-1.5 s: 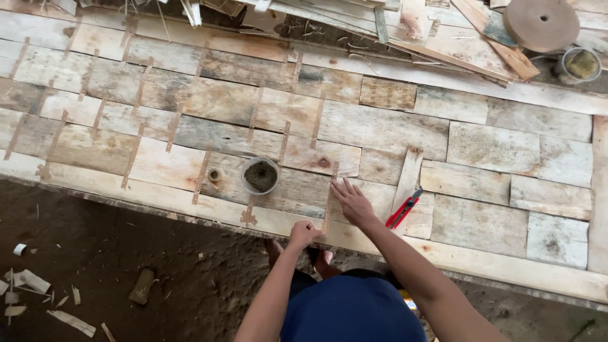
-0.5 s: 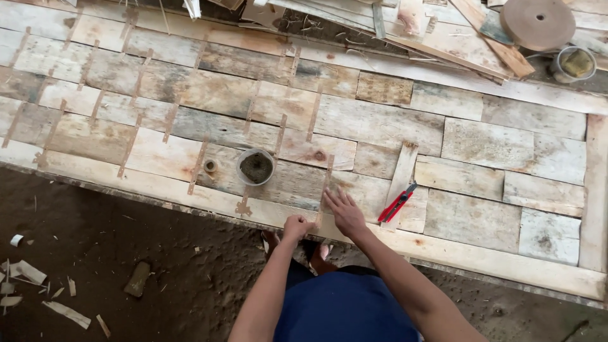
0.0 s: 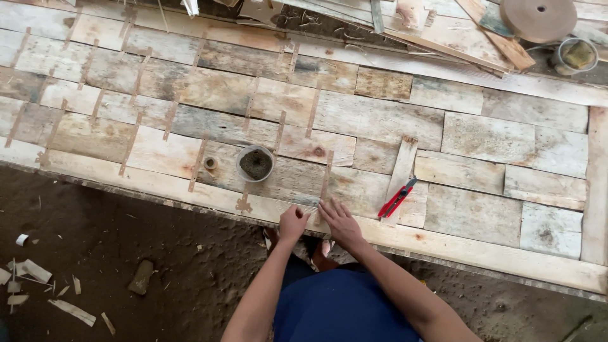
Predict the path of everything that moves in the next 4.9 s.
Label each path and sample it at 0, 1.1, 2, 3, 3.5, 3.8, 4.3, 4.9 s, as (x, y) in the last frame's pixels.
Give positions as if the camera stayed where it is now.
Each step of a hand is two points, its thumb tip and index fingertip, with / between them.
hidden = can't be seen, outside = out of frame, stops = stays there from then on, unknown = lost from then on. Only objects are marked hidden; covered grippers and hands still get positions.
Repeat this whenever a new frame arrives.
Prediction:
left hand: (310, 215)/(303, 217) (311, 236)/(319, 220) (316, 234)/(321, 224) (319, 225)/(325, 211) (318, 222)/(324, 211) (321, 219)/(324, 207) (320, 218)/(323, 210) (320, 214)/(321, 213)
right hand: (336, 224)/(318, 206) (334, 231)/(316, 210) (333, 231)/(317, 211) (334, 199)/(322, 179) (332, 181)/(326, 166) (331, 180)/(326, 166) (334, 180)/(326, 165) (380, 140)/(381, 135)

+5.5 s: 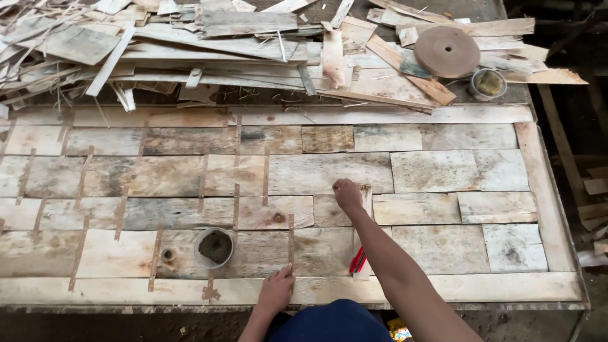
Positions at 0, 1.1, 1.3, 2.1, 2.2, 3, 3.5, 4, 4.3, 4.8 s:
red utility knife: (360, 256) (360, 256) (360, 256) (387, 244) (399, 241) (418, 242) stops
narrow pale wood veneer strip: (366, 211) (369, 210) (392, 200) (414, 225) stops
small brown tape roll: (168, 255) (168, 255) (168, 255) (168, 255) (168, 255) (168, 255) (168, 255) (168, 255) (168, 248) (194, 240)
left hand: (292, 284)/(294, 281) (294, 267)/(296, 273) (293, 265)/(296, 267) (289, 265)/(288, 274) (280, 268)/(279, 278) (253, 292)/(259, 286) (213, 301)/(217, 299) (167, 266)/(157, 256) (174, 255)/(165, 246) (205, 243)/(199, 236)
right hand: (336, 187)/(332, 188) (361, 201)/(381, 195) (385, 191)/(406, 188) (382, 237)/(394, 241) (391, 233)/(405, 235) (337, 193)/(345, 188) (355, 193)/(354, 184) (382, 224)/(382, 224) (365, 245)/(366, 251) (279, 232)/(272, 234)

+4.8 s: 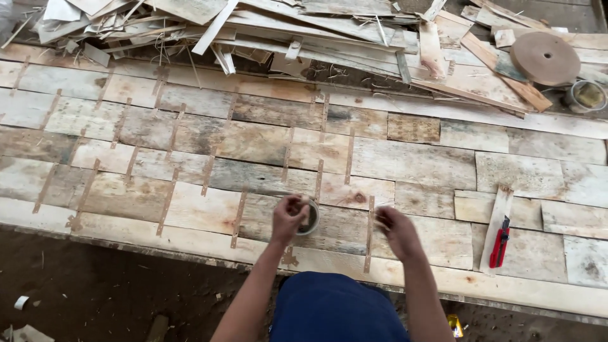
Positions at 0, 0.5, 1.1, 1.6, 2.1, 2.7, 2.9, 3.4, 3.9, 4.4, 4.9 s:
plastic cup with dark sponge: (304, 217) (304, 217) (304, 217) (304, 217) (308, 224) (352, 232) stops
small brown tape roll: (295, 205) (327, 216) (336, 223) (303, 197) (296, 203) (333, 214) (350, 219) (385, 226) (385, 223) hidden hidden
brown paper tape strip: hidden hidden hidden hidden hidden hidden hidden (395, 211) (407, 202) (396, 212) (398, 209)
left hand: (310, 209)/(302, 201) (334, 230)/(334, 223) (337, 235)/(338, 231) (313, 204)/(308, 200) (305, 207)/(300, 205) (345, 224)/(336, 207) (358, 230)/(354, 216) (386, 234)/(391, 227) (386, 224)/(392, 233) (382, 221)/(387, 230) (376, 218)/(383, 227)
right hand: (388, 208)/(379, 209) (347, 207)/(339, 220) (344, 210)/(337, 218) (327, 222)/(329, 228) (322, 227)/(323, 226) (369, 240)/(367, 239) (388, 232)/(385, 231) (391, 219)/(382, 221) (399, 206)/(397, 216) (392, 217)/(393, 219) (387, 217)/(385, 216)

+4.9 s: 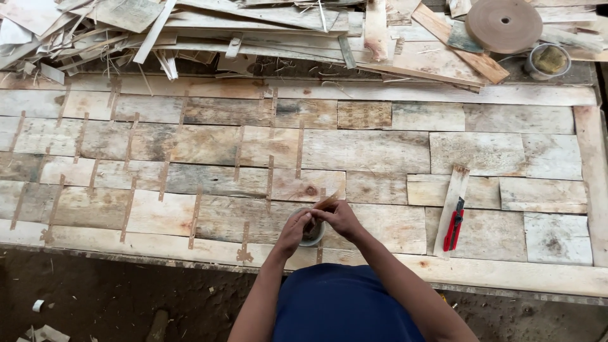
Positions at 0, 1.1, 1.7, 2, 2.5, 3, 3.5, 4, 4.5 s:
brown paper tape strip: (326, 202) (330, 210) (299, 203) (290, 208) (290, 223) stops
left hand: (308, 212)/(314, 221) (273, 224)/(272, 216) (284, 232)/(284, 225) (277, 239)/(279, 236) (296, 245)/(301, 232) (301, 248)/(304, 226) (302, 250)/(302, 226) (304, 251)/(304, 226) (312, 254)/(309, 226)
right hand: (311, 212)/(310, 211) (330, 218)/(331, 213) (302, 209)/(303, 205) (282, 213)/(287, 208) (303, 228)/(306, 224) (306, 228)/(308, 226) (304, 232)/(308, 237) (306, 230)/(308, 237) (306, 226)/(309, 233)

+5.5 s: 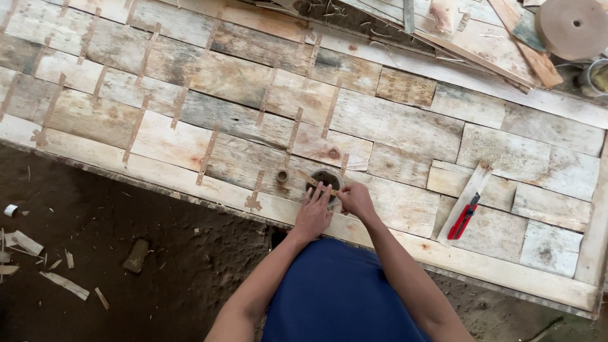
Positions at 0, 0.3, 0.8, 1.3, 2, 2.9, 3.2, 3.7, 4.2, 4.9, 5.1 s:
brown paper tape strip: (321, 186) (326, 189) (335, 192) (349, 198) (415, 180) (407, 189) (407, 183) (401, 178) (391, 174) (392, 169) (394, 169)
left hand: (328, 213)/(331, 185) (328, 212)/(331, 186) (327, 210)/(331, 187) (329, 210)/(331, 187) (334, 204)/(334, 206) (349, 194)/(346, 183) (400, 188)/(406, 179) (394, 183)/(400, 176) (395, 166)/(392, 154) (395, 161)/(388, 150) (384, 158)/(379, 149)
right hand: (338, 194)/(338, 196) (341, 195)/(341, 196) (350, 200)/(350, 201) (365, 203)/(364, 205) (422, 184)/(420, 185) (413, 185)/(411, 189) (404, 192)/(406, 191) (399, 186)/(402, 184) (405, 168)/(410, 157) (398, 161)/(404, 152) (398, 159)/(405, 150)

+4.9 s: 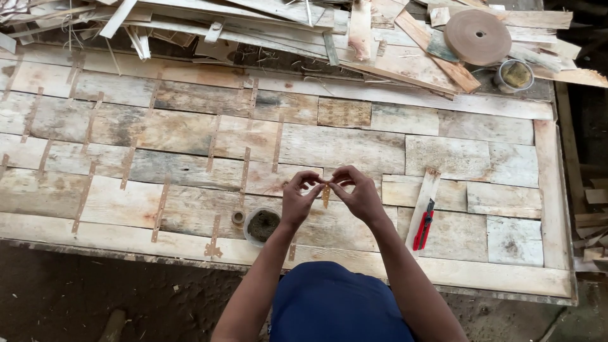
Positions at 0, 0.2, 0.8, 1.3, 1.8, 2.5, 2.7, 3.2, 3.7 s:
left hand: (327, 185)/(319, 176) (317, 184)/(311, 177) (321, 202)/(315, 192) (323, 205)/(318, 193) (321, 211)/(317, 197) (321, 215)/(312, 212) (321, 214)/(313, 210) (320, 210)/(312, 208) (320, 208)/(311, 206)
right hand: (329, 185)/(333, 175) (329, 183)/(334, 173) (327, 178)/(331, 167) (326, 179)/(329, 168) (332, 171)/(335, 160) (324, 169)/(324, 165) (323, 167)/(323, 164) (324, 167)/(325, 159) (323, 165)/(326, 158)

